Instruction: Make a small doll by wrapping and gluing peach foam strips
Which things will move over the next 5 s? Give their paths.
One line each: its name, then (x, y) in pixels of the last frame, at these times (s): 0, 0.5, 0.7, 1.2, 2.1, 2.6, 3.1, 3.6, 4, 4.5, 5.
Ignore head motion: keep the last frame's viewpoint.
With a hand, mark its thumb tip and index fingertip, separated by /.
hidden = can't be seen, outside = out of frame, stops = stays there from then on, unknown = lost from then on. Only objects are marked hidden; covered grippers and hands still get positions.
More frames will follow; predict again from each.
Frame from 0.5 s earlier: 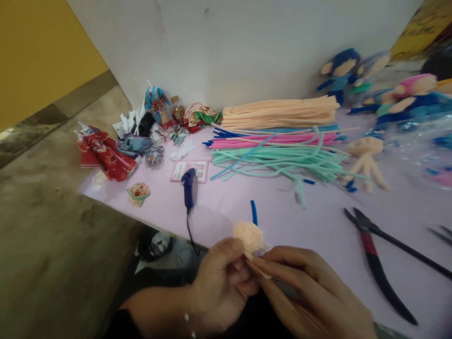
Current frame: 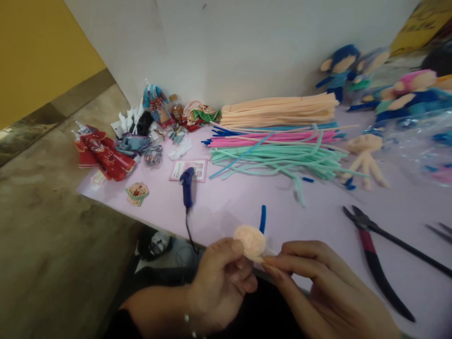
peach doll with blue strip: (250, 243) (252, 244) (252, 245) (256, 249) (268, 253) (270, 249) (267, 253) (271, 254) (268, 258) (276, 246) (256, 240)
left hand: (242, 237)/(236, 253) (246, 237)/(243, 252) (245, 239)/(241, 255) (251, 243)/(242, 257) (273, 264)/(266, 264) (257, 244)/(247, 272) (261, 246)/(253, 269) (260, 242)/(250, 245) (263, 252)/(259, 262) (263, 243)/(260, 251) (252, 237)/(250, 254)
right hand: (270, 250)/(263, 258) (272, 259)/(268, 268) (280, 259)/(271, 267) (273, 258)/(272, 268) (277, 256)/(275, 270) (279, 249)/(281, 275) (277, 253)/(279, 281) (283, 252)/(278, 271) (282, 252)/(281, 277) (284, 250)/(282, 260) (262, 252)/(256, 251)

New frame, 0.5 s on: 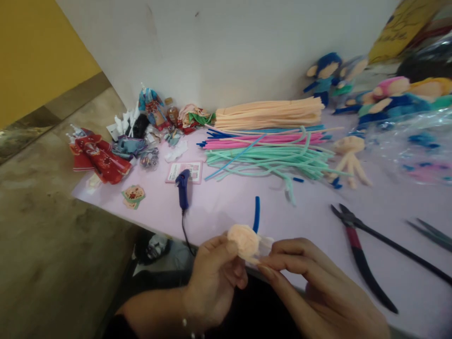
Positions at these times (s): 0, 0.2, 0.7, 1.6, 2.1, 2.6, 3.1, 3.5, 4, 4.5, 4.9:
peach doll with blue strip: (244, 243) (244, 244) (249, 248) (260, 251) (262, 247) (259, 251) (263, 252) (260, 256) (267, 244) (248, 239) (255, 245)
left hand: (238, 236)/(237, 251) (237, 238)/(234, 254) (243, 242)/(236, 256) (263, 261)/(258, 262) (249, 243)/(240, 271) (252, 244)/(246, 267) (251, 241)/(243, 244) (254, 250)/(252, 260) (255, 241)/(252, 250) (244, 236)/(244, 252) (259, 249)/(250, 258)
right hand: (263, 256)/(259, 265) (271, 256)/(262, 264) (264, 256)/(263, 265) (268, 254)/(267, 267) (270, 247)/(273, 272) (268, 251)/(270, 278) (273, 250)/(270, 269) (272, 249)/(273, 275) (274, 248)/(274, 257) (255, 250)/(249, 250) (261, 249)/(260, 266)

